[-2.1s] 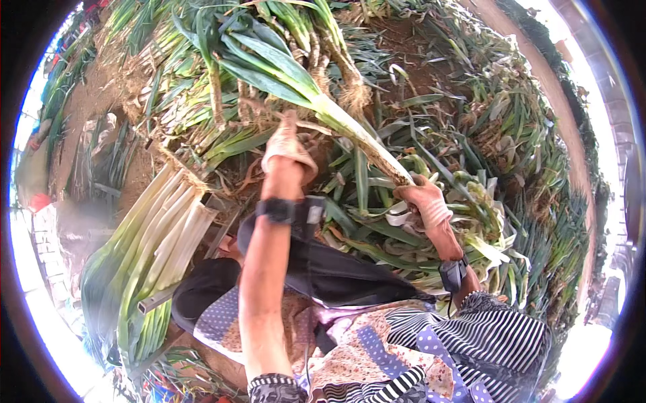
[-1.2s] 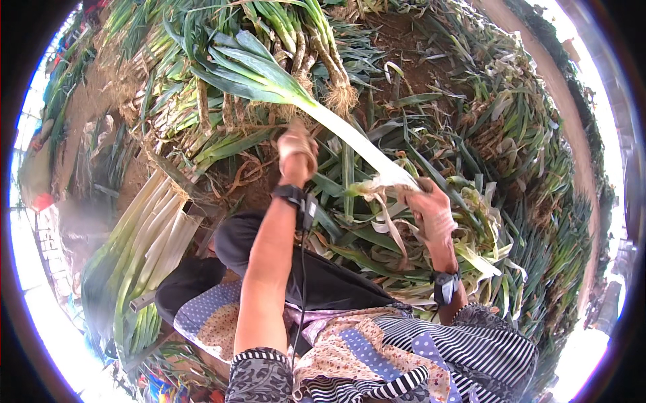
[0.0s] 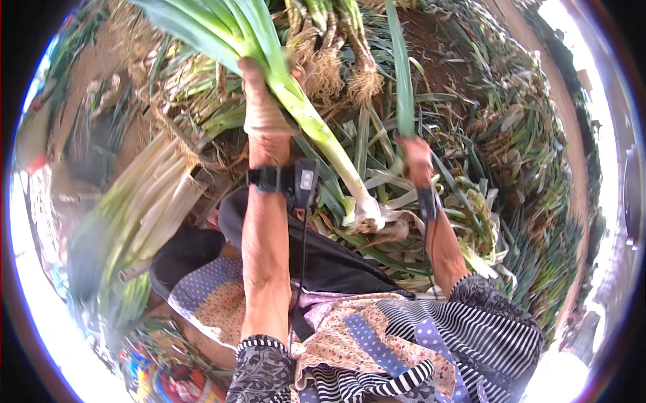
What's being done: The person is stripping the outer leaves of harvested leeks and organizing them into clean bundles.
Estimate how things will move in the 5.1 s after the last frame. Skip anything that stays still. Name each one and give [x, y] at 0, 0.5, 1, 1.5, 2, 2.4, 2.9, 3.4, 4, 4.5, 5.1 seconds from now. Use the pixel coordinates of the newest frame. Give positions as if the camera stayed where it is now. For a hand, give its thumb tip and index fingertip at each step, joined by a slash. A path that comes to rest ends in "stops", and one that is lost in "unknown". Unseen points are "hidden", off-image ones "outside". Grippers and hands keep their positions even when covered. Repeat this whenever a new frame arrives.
large leek with long white stalk: [291, 98] [294, 89] [292, 84] [311, 95] [290, 84] [293, 83] [278, 86] [284, 113] [255, 113] [249, 124] [238, 109]
long green leek leaf: [403, 76] [410, 157] stops
left hand: [229, 74]/[272, 57] [244, 58]/[265, 53] [284, 59]/[281, 57] [302, 63]/[288, 57] [270, 53]/[254, 51] [270, 59]/[249, 57] [254, 60]/[236, 61] [211, 78]/[260, 71] [161, 104]/[206, 68] [160, 99]/[194, 86] [160, 107]/[193, 88]
right hand: [393, 142]/[396, 142] [417, 142]/[430, 126] [310, 113]/[311, 73] [358, 186]/[348, 163] [446, 236]/[446, 227] [336, 127]/[334, 100] [322, 185]/[323, 184] [398, 230]/[394, 226] [426, 219]/[432, 206] [397, 193]/[386, 196] [475, 192]/[491, 183]

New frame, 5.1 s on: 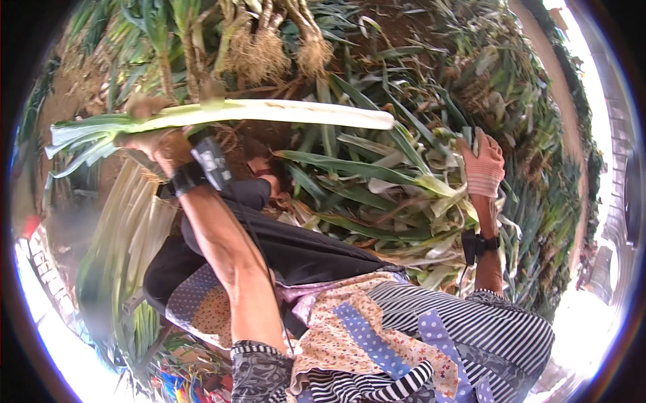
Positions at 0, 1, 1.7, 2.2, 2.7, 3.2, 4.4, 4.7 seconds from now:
large leek with long white stalk: [192, 114] [180, 129] [192, 123] [191, 123] [195, 123] [195, 118] [69, 262] [109, 258]
left hand: [118, 135]/[143, 107] [100, 159]/[136, 113] [107, 137]/[149, 91] [105, 138]/[146, 90] [96, 131]/[143, 93] [116, 114]/[144, 96] [57, 327]/[53, 302] [98, 313]/[104, 306]
right hand: [460, 146]/[477, 134] [332, 115]/[321, 99] [316, 115]/[316, 107] [287, 151]/[284, 127] [378, 160]/[379, 151] [339, 171]/[349, 135] [166, 167]/[145, 144] [151, 174]/[145, 162]

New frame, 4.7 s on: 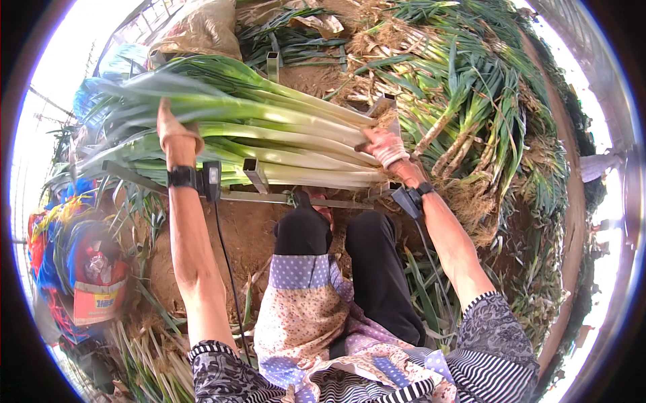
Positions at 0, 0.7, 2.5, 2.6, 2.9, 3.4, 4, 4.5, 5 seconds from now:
large leek with long white stalk: [252, 111] [254, 128] [258, 134] [256, 136] [262, 136] [257, 137] [252, 135] stops
left hand: [165, 99]/[172, 104] [224, 114]/[210, 110] [219, 129]/[219, 112] [217, 129]/[217, 112] [221, 130]/[218, 115] [224, 135]/[221, 118] [203, 116]/[176, 97] [193, 119]/[177, 104] [188, 120]/[173, 104]
right hand: [361, 148]/[365, 135] [367, 154]/[365, 142] [355, 170]/[359, 158] [355, 172]/[357, 162] [362, 152]/[363, 149] [340, 159]/[345, 142] [349, 162]/[354, 142] [343, 163]/[347, 142] [356, 166]/[359, 150]

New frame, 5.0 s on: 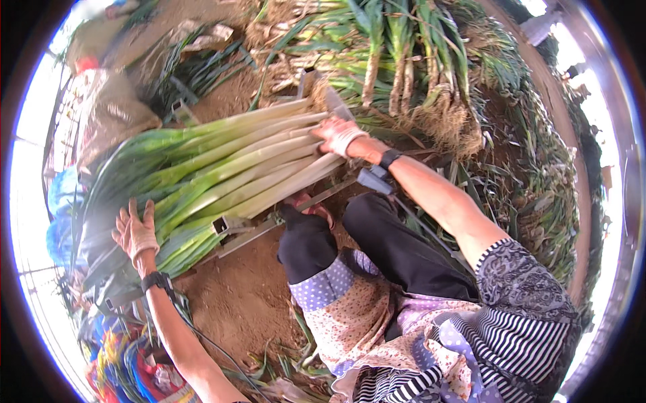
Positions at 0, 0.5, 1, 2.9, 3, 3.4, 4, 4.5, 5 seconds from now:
leek with drooping green leaf: [373, 60] [373, 60] [373, 60] [464, 117] [477, 128] [478, 148] [472, 135] stops
left hand: [150, 206]/[130, 201] [153, 177]/[131, 167] [381, 104]/[380, 107] [483, 185]/[480, 178] [467, 138]/[466, 139] [435, 98]/[443, 107] [460, 102]/[463, 108] [453, 95]/[462, 101] [471, 112]/[463, 104]
right hand: [322, 149]/[316, 132] [377, 120]/[376, 125] [359, 100]/[355, 105] [463, 181]/[457, 182] [469, 186]/[463, 185] [471, 246]/[479, 228] [465, 137]/[459, 134] [468, 253]/[471, 254] [465, 159]/[468, 138]

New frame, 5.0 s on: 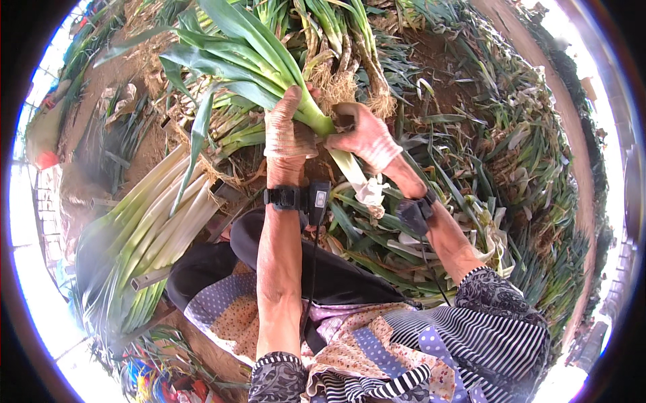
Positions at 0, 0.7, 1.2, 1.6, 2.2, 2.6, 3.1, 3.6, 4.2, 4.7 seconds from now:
leek with drooping green leaf: [311, 114] [311, 116] [307, 130] [280, 130] [294, 130] [288, 144] [267, 138] stops
left hand: [297, 89]/[297, 81] [304, 90]/[299, 83] [265, 94]/[287, 94] [218, 97]/[265, 82] [242, 85]/[295, 91] [216, 99]/[265, 94] [189, 100]/[230, 93] [194, 100]/[229, 92] [199, 98]/[244, 93] [184, 97]/[221, 89]
right hand: [329, 145]/[339, 112] [343, 202]/[338, 195] [424, 248]/[422, 249] [440, 204]/[442, 198] [354, 193]/[359, 182] [394, 256]/[392, 248] [392, 219]/[399, 188] [385, 217]/[391, 213] [374, 172]/[365, 165] [411, 230]/[414, 222]

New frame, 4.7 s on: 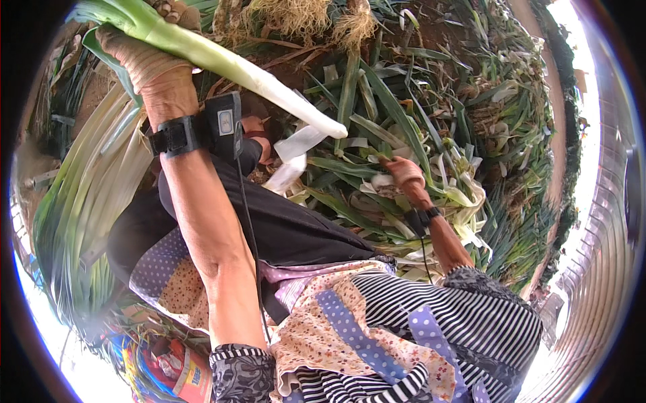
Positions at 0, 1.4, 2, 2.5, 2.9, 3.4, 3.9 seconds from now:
leek with drooping green leaf: [202, 52] [186, 56] [217, 38] [182, 36] [189, 22] [176, 24] [218, 14]
left hand: [93, 26]/[136, 1] [107, 60]/[128, 40] [125, 41]/[170, 12] [119, 39]/[147, 24] [134, 25]/[159, 14] [130, 36]/[156, 16] [158, 21]/[193, 2]
right hand: [379, 164]/[382, 155] [370, 150]/[365, 139] [290, 98]/[303, 51] [407, 150]/[414, 141] [286, 107]/[284, 77] [297, 142]/[302, 138] [387, 113]/[411, 86]

